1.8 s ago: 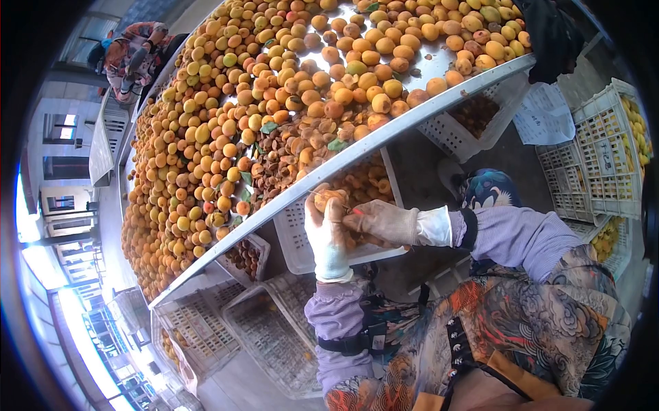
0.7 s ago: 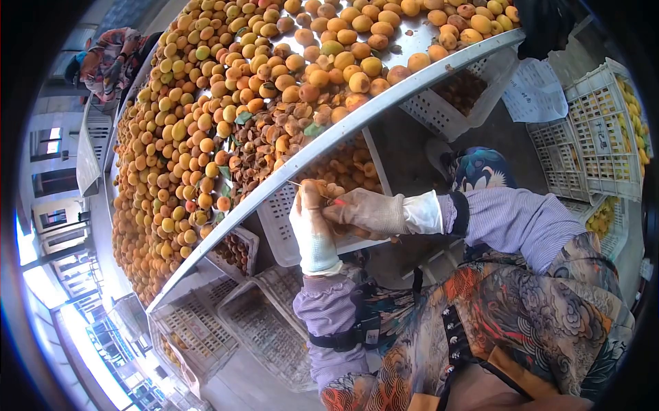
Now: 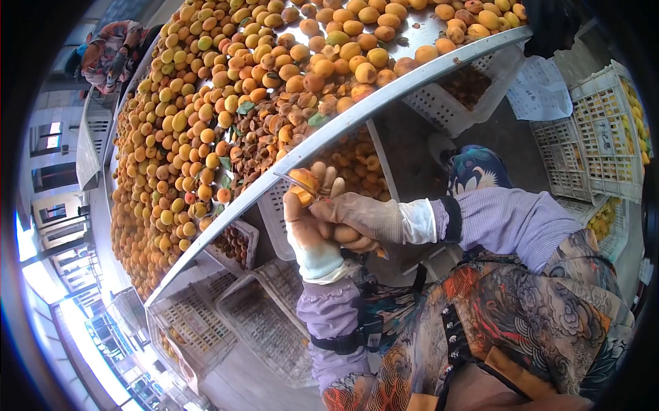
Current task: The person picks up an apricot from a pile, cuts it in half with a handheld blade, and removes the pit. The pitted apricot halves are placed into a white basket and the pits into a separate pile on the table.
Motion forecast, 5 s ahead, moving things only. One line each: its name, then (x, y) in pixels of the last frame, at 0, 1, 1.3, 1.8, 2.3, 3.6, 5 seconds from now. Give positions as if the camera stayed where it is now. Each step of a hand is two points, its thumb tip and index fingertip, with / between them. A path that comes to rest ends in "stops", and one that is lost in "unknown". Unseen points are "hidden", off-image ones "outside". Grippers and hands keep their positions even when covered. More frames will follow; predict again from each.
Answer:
red-handled curved knife: (317, 197) (327, 169) (331, 160) (337, 145) (368, 111) (369, 101) (373, 81)
orange apricot: (303, 186) (310, 196) (319, 190) (314, 188) (371, 190) (377, 195) (345, 184)
left hand: (284, 195)/(305, 169) (312, 203)/(297, 182) (307, 205)/(294, 182) (318, 198)/(298, 174) (370, 195)/(365, 171) (377, 202)/(361, 177) (358, 193)/(335, 184)
right hand: (315, 201)/(335, 232) (313, 188)/(325, 181) (320, 173)/(327, 186) (322, 155)/(323, 159) (341, 124)/(348, 141) (346, 102)/(358, 129) (353, 83)/(350, 107)

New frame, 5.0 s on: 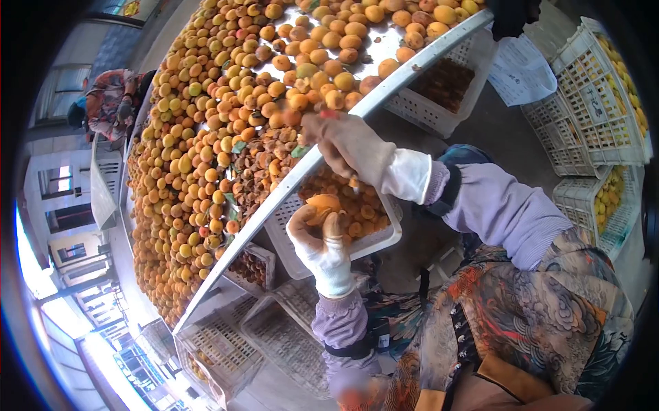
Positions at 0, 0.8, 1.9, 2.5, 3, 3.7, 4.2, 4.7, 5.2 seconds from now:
red-handled curved knife: (327, 114) (310, 212) (314, 154) (337, 119) (351, 104) (321, 164) (305, 219) (306, 218) (311, 217)
yellow-orange apricot: hidden hidden hidden hidden hidden (259, 167) (272, 220) (272, 218) (279, 214)
left hand: (336, 214)/(314, 209) (271, 226)/(281, 217) (247, 218)/(249, 213) (250, 134)/(241, 131) (280, 103)/(261, 101) (258, 181)/(246, 157) (268, 235)/(260, 205) (265, 234)/(264, 202) (264, 232)/(272, 197)
right hand: (309, 121)/(313, 142) (303, 223)/(310, 220) (303, 170)/(312, 175) (322, 123)/(323, 140) (339, 109)/(333, 127) (319, 175)/(318, 188) (303, 229)/(318, 241) (304, 229)/(321, 242) (310, 228)/(326, 243)

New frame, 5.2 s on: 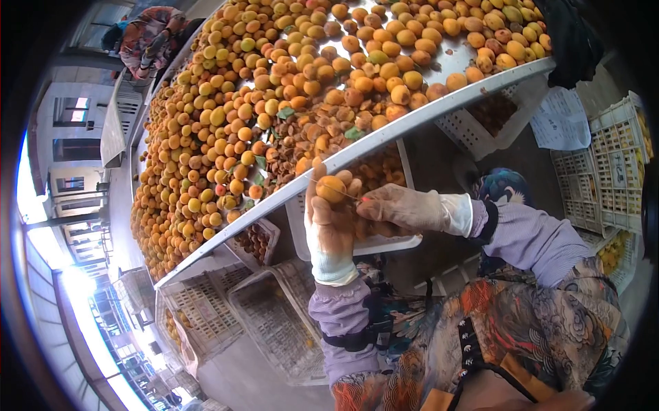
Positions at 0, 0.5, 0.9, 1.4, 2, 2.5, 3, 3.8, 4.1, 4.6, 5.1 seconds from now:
red-handled curved knife: (364, 200) (362, 201) (355, 204) (350, 202) (354, 208) (348, 210) (344, 209) (350, 178) (348, 174) (335, 203) (341, 186)
yellow-orange apricot: (331, 189) (330, 193) (325, 191) (331, 188) (334, 194) (327, 196) (331, 198) (341, 197) hidden hidden hidden
left hand: (314, 204)/(323, 170) (315, 199)/(330, 178) (310, 198)/(327, 177) (313, 194)/(332, 178) (315, 197)/(334, 186) (300, 200)/(328, 185) (312, 199)/(329, 189) (325, 196)/(336, 191) (329, 191)/(341, 180) (333, 204)/(347, 195) (333, 205)/(338, 189)
right hand: (363, 211)/(369, 230) (357, 206)/(365, 230) (347, 212)/(358, 230) (343, 221)/(350, 226) (346, 217)/(361, 236) (344, 224)/(349, 237) (350, 237)/(351, 236) (339, 188)/(338, 181) (338, 186)/(342, 181) (334, 213)/(345, 200) (333, 197)/(341, 192)

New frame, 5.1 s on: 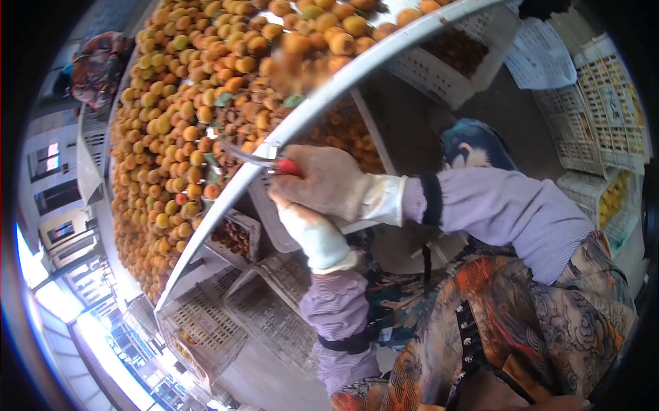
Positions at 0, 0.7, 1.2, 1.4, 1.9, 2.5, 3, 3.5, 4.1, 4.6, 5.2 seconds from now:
red-handled curved knife: (284, 166) (276, 155) (284, 118) (290, 85) (289, 154) (307, 81) (306, 104) (303, 112) (323, 70) (305, 98) (328, 64)
yellow-orange apricot: hidden (299, 204) (291, 199) (322, 192) (348, 203) (336, 179) (332, 185) (332, 186) (326, 179) (339, 189) (331, 174)
left hand: (279, 191)/(286, 170) (288, 196)/(304, 201) (259, 197)/(297, 178) (288, 181)/(330, 179) (316, 182)/(351, 183) (298, 183)/(335, 163) (296, 175)/(337, 173) (295, 175)/(333, 171) (290, 176)/(328, 167) (308, 177)/(341, 183) (292, 170)/(330, 167)
right hand: (276, 182)/(288, 173) (278, 181)/(280, 178) (266, 139)/(274, 148) (271, 130)/(287, 145) (265, 199)/(292, 200) (274, 92)/(319, 138) (261, 127)/(293, 156) (272, 117)/(288, 145) (295, 78)/(317, 118) (280, 115)/(302, 136) (298, 69)/(311, 99)

